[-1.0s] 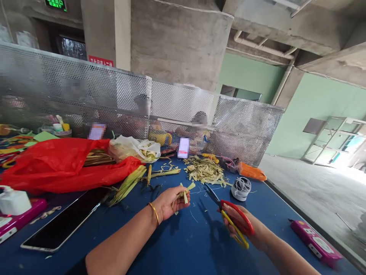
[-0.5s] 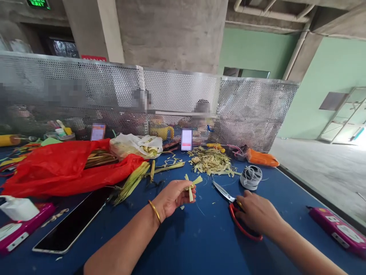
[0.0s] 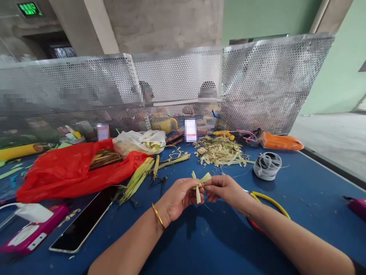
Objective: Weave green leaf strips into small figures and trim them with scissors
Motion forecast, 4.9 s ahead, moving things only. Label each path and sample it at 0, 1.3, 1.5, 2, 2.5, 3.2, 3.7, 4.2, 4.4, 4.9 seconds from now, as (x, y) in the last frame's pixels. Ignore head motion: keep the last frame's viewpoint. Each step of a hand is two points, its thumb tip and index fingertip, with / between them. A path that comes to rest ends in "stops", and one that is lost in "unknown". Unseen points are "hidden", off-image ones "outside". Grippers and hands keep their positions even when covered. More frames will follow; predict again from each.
woven green leaf figure: (198, 185) (197, 184) (200, 189) (212, 201) (197, 181) (206, 189) (199, 183) (199, 184) (201, 191) (209, 196)
left hand: (201, 182)/(204, 188) (198, 181)/(202, 185) (206, 186)/(205, 192) (218, 200)/(217, 206) (201, 181)/(202, 185) (212, 190)/(208, 188) (202, 182)/(202, 185) (203, 185)/(203, 186) (207, 191)/(204, 190) (217, 200)/(210, 197)
right hand: (203, 189)/(202, 192) (223, 168)/(223, 175) (221, 171)/(219, 178) (215, 178)/(215, 184) (210, 196)/(206, 206) (209, 190)/(209, 194) (208, 194)/(206, 203) (206, 199)/(206, 211) (208, 189)/(210, 198) (213, 183)/(215, 187)

